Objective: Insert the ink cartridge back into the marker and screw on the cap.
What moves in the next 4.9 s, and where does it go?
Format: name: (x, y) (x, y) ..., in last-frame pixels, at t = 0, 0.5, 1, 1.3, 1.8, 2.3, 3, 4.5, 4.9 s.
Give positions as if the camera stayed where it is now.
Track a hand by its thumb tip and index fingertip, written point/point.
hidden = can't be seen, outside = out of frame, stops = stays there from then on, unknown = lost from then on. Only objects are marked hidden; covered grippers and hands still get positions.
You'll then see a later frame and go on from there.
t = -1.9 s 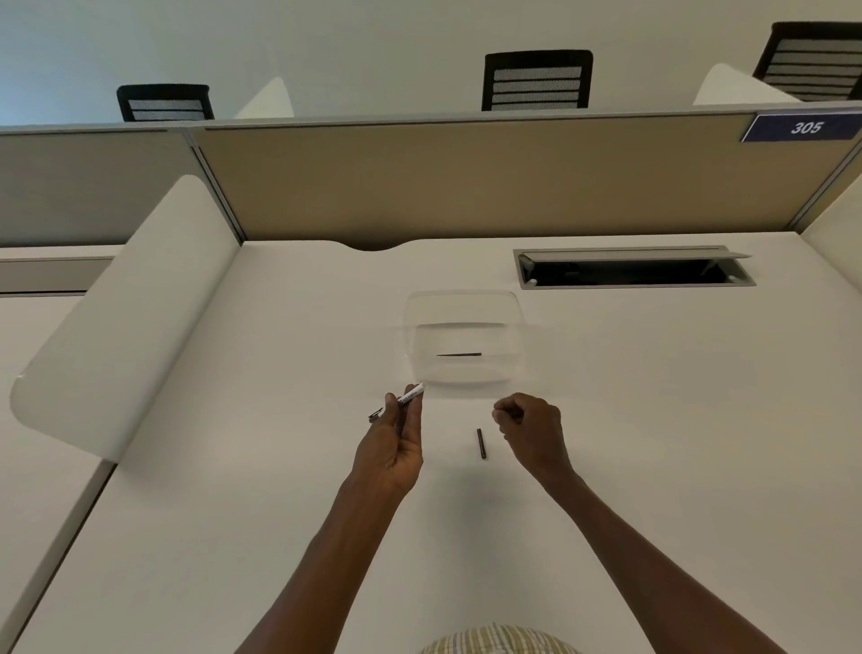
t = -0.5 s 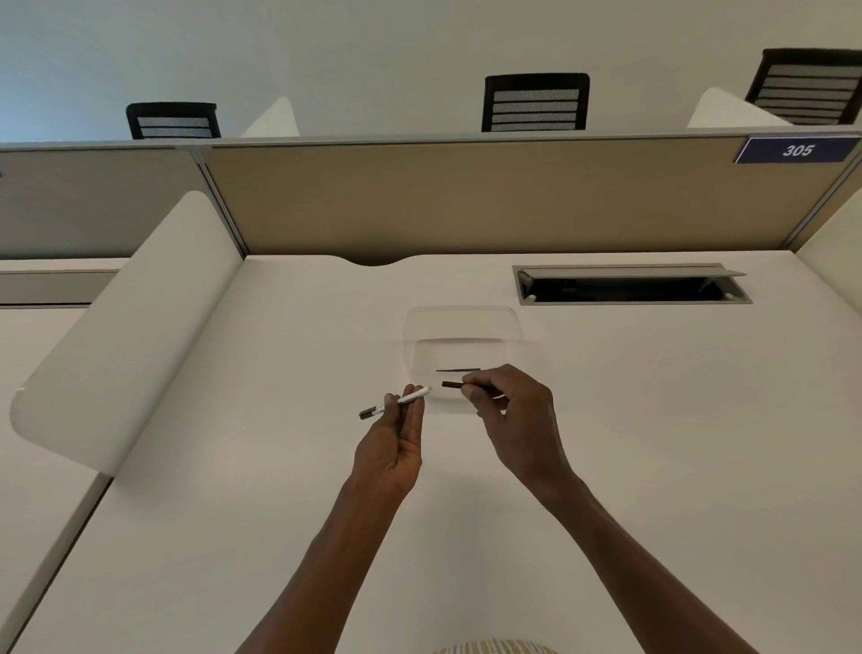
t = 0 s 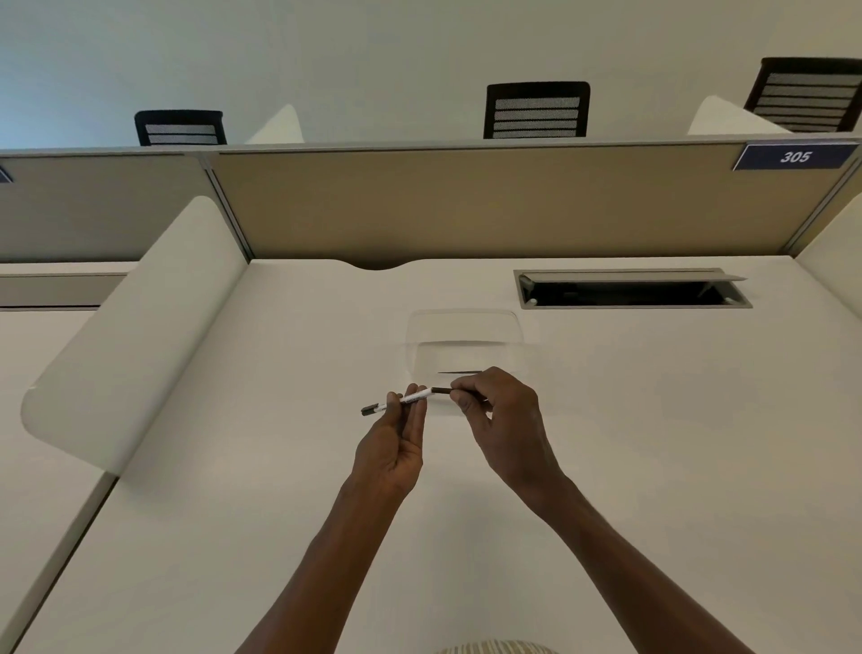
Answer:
white marker with black cap: (397, 401) (399, 388) (390, 368) (389, 362) (376, 348) (378, 347) (378, 344) (373, 333) (376, 339)
slim black marker end piece: (454, 391) (470, 399) (474, 389) hidden hidden hidden hidden hidden hidden
left hand: (400, 396)/(413, 393) (402, 386)/(413, 382) (410, 368)/(419, 364) (415, 363)/(425, 356) (400, 351)/(407, 341) (402, 348)/(412, 340) (401, 346)/(414, 335) (395, 336)/(409, 330) (395, 339)/(411, 333)
right hand: (458, 390)/(455, 388) (449, 401)/(453, 391) (452, 389)/(455, 369) (456, 378)/(459, 380) (437, 364)/(441, 379) (444, 358)/(456, 384) (446, 370)/(459, 379) (440, 340)/(437, 378) (432, 362)/(453, 378)

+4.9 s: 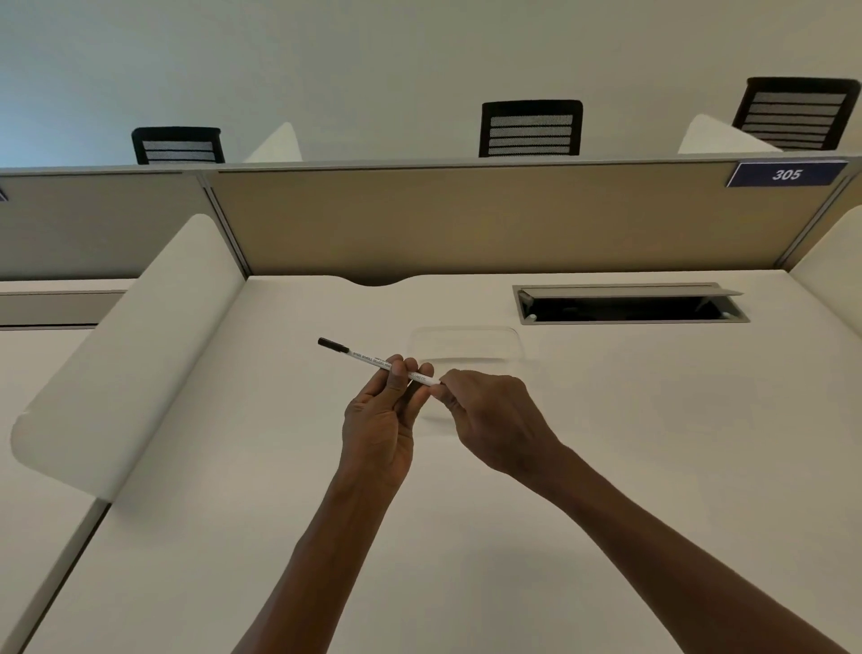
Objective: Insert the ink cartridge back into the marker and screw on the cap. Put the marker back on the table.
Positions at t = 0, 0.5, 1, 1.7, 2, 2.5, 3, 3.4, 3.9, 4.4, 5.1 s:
white marker with black cap: (380, 363) (381, 367) (382, 362) (378, 354) (380, 352) (381, 359) (405, 372) (435, 379) (485, 396) (481, 423) (477, 406)
slim black marker end piece: hidden hidden hidden (450, 372) (452, 371) (450, 369) (448, 367) (468, 344) (478, 348) (489, 352) hidden
left hand: (399, 363)/(415, 356) (404, 367)/(418, 362) (401, 363)/(421, 356) (401, 355)/(413, 346) (405, 355)/(414, 346) (404, 361)/(416, 352) (415, 364)/(432, 363) (433, 375)/(459, 389) (404, 464)/(384, 443) (398, 485)/(373, 452) (398, 485)/(372, 451)
right hand: (437, 385)/(458, 401) (448, 374)/(445, 409) (439, 376)/(456, 408) (466, 348)/(443, 377) (465, 358)/(446, 374) (448, 365)/(452, 399) (432, 371)/(443, 354) (454, 347)/(449, 347) (500, 323)/(478, 327) (483, 343)/(499, 383) (465, 339)/(483, 384)

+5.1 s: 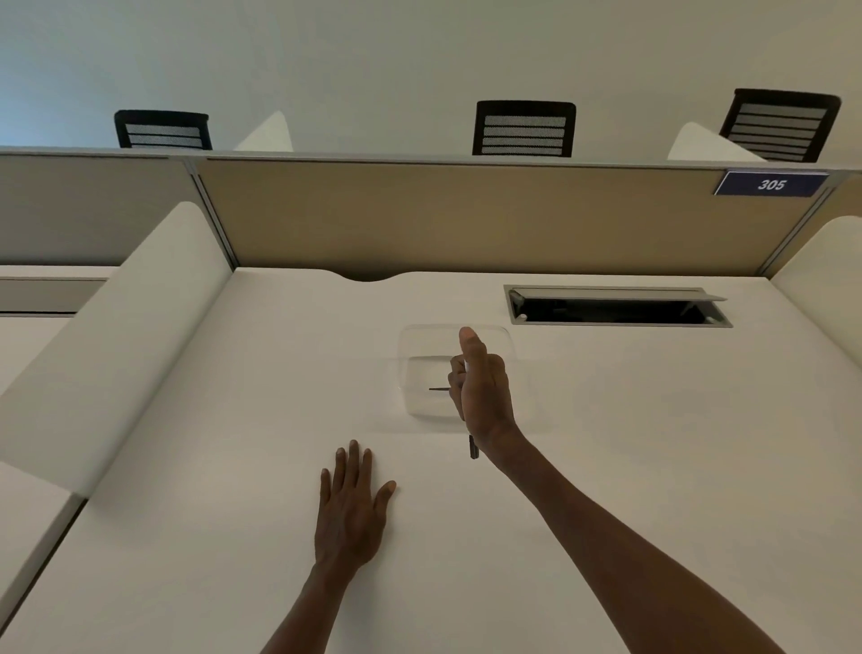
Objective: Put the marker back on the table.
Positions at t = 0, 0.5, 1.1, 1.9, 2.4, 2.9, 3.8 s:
white marker with black cap: (471, 405) (469, 413) (464, 414) (451, 416) (433, 419) (442, 458) (453, 478)
slim black marker end piece: hidden hidden hidden hidden hidden (473, 508) (459, 531)
left hand: (388, 482)/(361, 448) (387, 484)/(361, 448) (387, 481)/(361, 447) (415, 466)/(428, 448) (386, 439)/(390, 426) (421, 434)/(420, 422) (409, 489)/(391, 455)
right hand: (461, 337)/(477, 382) (455, 351)/(466, 391) (452, 350)/(464, 393) (484, 360)/(469, 363) (475, 406)/(470, 406) (464, 506)/(473, 505) (451, 521)/(462, 525)

